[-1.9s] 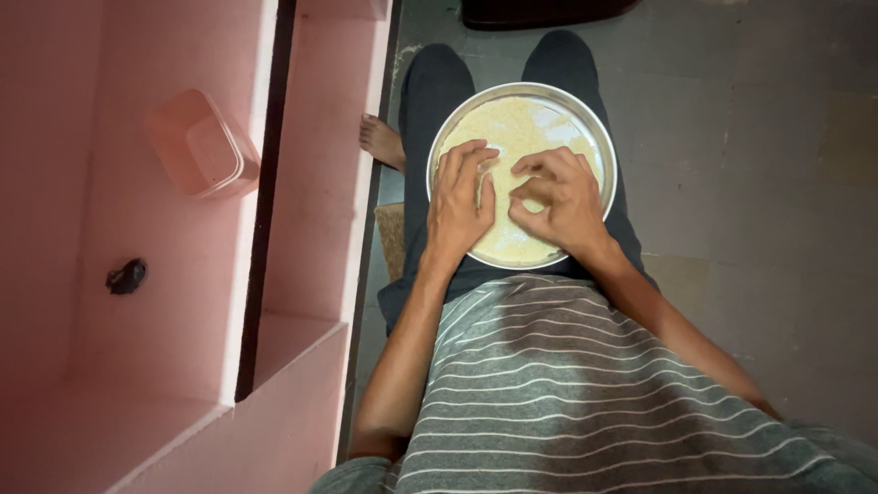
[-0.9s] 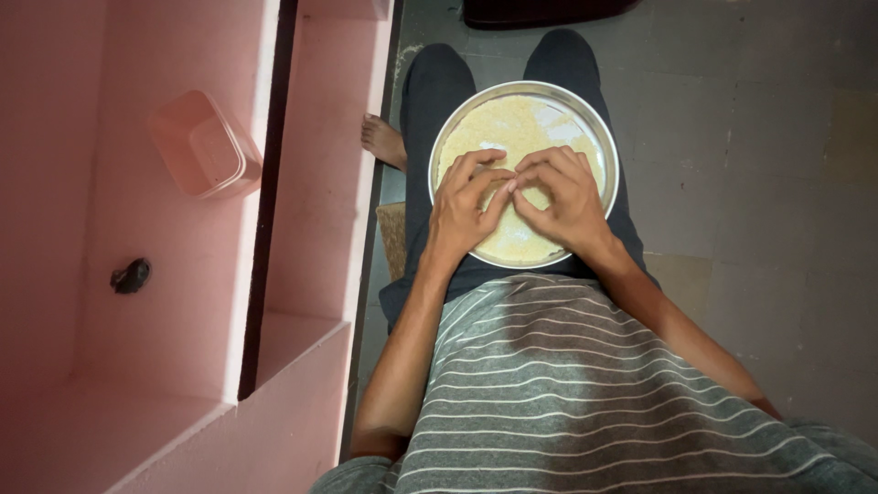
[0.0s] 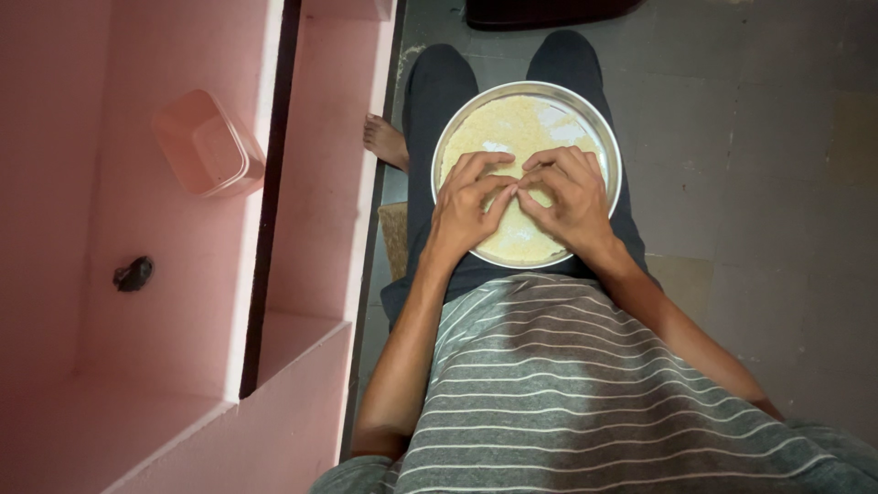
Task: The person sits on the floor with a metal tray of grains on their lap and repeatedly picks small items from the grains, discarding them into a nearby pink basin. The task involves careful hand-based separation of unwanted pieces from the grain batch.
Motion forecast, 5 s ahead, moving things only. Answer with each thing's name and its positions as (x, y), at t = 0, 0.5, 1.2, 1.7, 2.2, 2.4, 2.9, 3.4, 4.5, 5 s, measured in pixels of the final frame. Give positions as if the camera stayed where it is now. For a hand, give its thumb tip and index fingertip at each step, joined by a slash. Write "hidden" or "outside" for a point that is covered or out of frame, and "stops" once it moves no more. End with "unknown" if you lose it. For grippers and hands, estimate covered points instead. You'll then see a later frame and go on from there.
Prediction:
tiny speck of grain debris: (517, 187) (517, 184) (510, 183) (505, 179) (509, 177) (507, 174) (507, 174) (504, 171) (505, 171) (441, 155)
left hand: (514, 191)/(515, 182) (512, 189)/(509, 182) (507, 185)/(501, 180) (505, 181)/(496, 180) (508, 182)/(503, 175) (507, 180)/(503, 169) (504, 180)/(502, 169) (501, 176)/(499, 167) (504, 175)/(497, 171) (440, 157)/(442, 154)
right hand: (520, 193)/(526, 185) (519, 191)/(526, 184) (519, 189)/(527, 184) (541, 175)/(544, 166) (543, 173)/(543, 163) (543, 172)/(543, 164) (542, 172)/(543, 164) (534, 177)/(546, 158) (530, 181)/(535, 164) (529, 180)/(533, 168)

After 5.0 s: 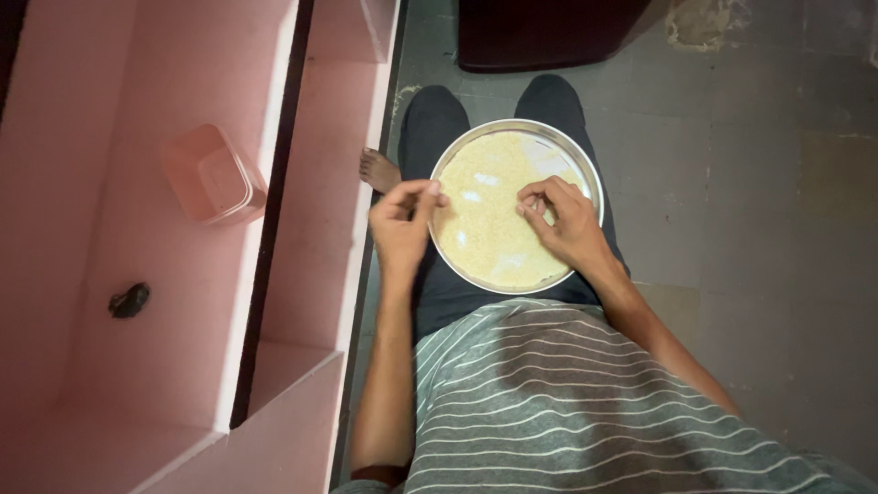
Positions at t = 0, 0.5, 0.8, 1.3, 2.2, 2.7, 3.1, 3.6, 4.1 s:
tiny speck of grain debris: (436, 185) (212, 171) (202, 171) hidden hidden hidden hidden hidden hidden
left hand: (435, 188)/(437, 185) (215, 177)/(208, 168) (203, 179)/(187, 166) (265, 163)/(244, 151) (505, 279)/(494, 185) (524, 273)/(510, 197) (523, 261)/(504, 202) (476, 208)/(477, 200) (455, 206)/(462, 181)
right hand: (519, 210)/(523, 198) (519, 212)/(521, 203) (517, 212)/(521, 203) (518, 213)/(522, 204) (533, 199)/(541, 180) (528, 202)/(531, 189) (540, 278)/(545, 183) (522, 239)/(511, 217) (532, 225)/(513, 205)

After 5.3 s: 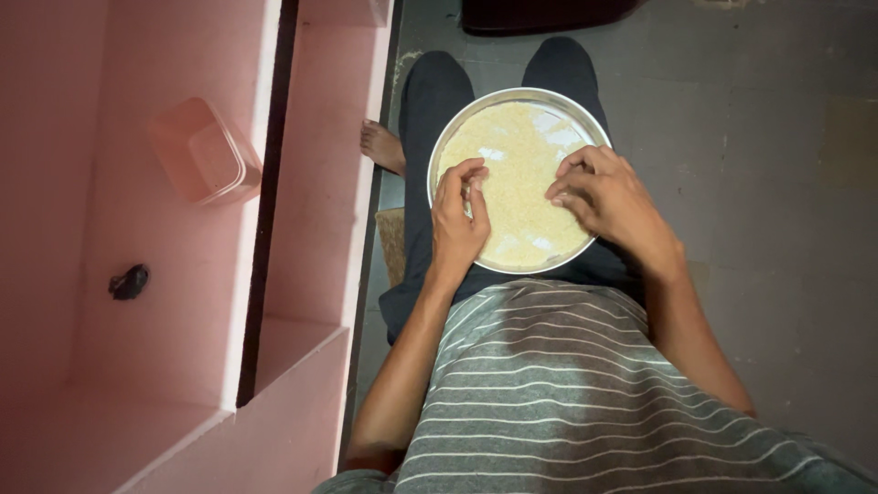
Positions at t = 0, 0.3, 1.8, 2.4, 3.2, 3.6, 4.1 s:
tiny speck of grain debris: hidden hidden (516, 187) (514, 194) (509, 195) (419, 155) (210, 169)
left hand: (475, 182)/(479, 163) (475, 182)/(478, 163) (511, 194)/(508, 184) (512, 197)/(509, 190) (509, 201)/(505, 190) (417, 163)/(411, 154) (205, 174)/(201, 173)
right hand: (556, 206)/(550, 195) (552, 210)/(547, 198) (521, 193)/(527, 183) (517, 202)/(521, 188) stops

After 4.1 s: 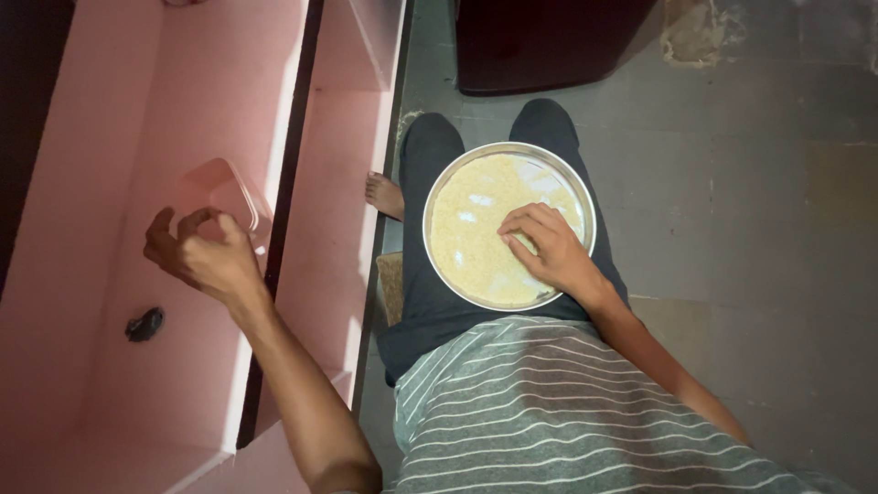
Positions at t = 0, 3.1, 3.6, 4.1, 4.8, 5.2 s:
right hand: (505, 241)/(505, 231) (507, 240)/(506, 232) (506, 244)/(505, 235) (508, 245)/(507, 232) (500, 239)/(498, 228) (508, 238)/(510, 214)

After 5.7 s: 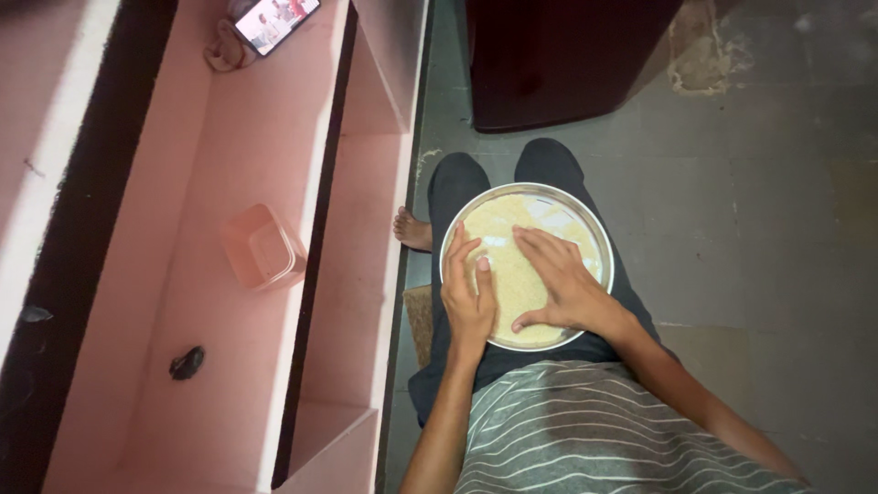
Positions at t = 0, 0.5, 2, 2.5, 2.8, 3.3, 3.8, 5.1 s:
right hand: (513, 330)/(516, 237) (526, 288)/(517, 268) (537, 268)/(523, 255) (533, 268)/(520, 255) (529, 274)/(522, 259) (536, 268)/(525, 259) (529, 278)/(523, 261) (528, 275)/(512, 267)

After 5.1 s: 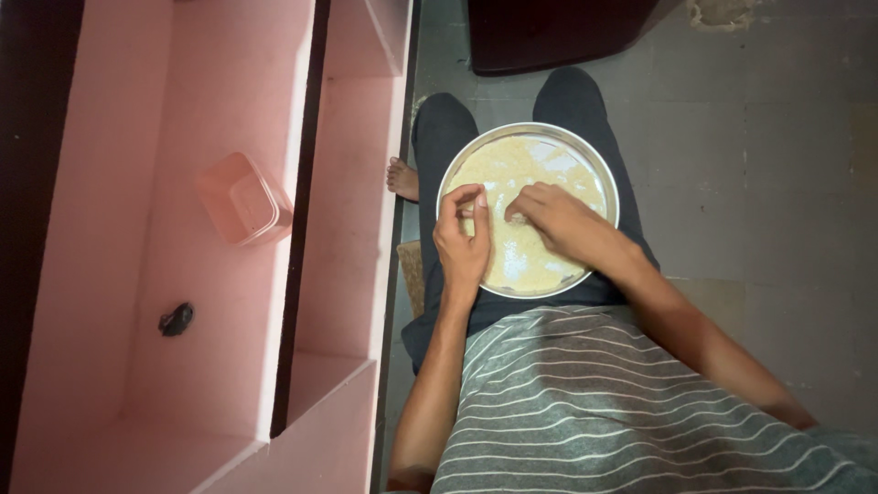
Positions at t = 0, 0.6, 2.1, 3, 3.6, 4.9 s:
left hand: (483, 198)/(476, 187) (482, 198)/(477, 187) (520, 220)/(495, 184) (532, 264)/(522, 210) (520, 239)/(523, 221) (533, 240)/(526, 214)
right hand: (527, 220)/(511, 212) (540, 255)/(523, 219) (552, 243)/(536, 217) (556, 259)/(541, 200) (545, 232)/(534, 210) (535, 218)/(531, 192)

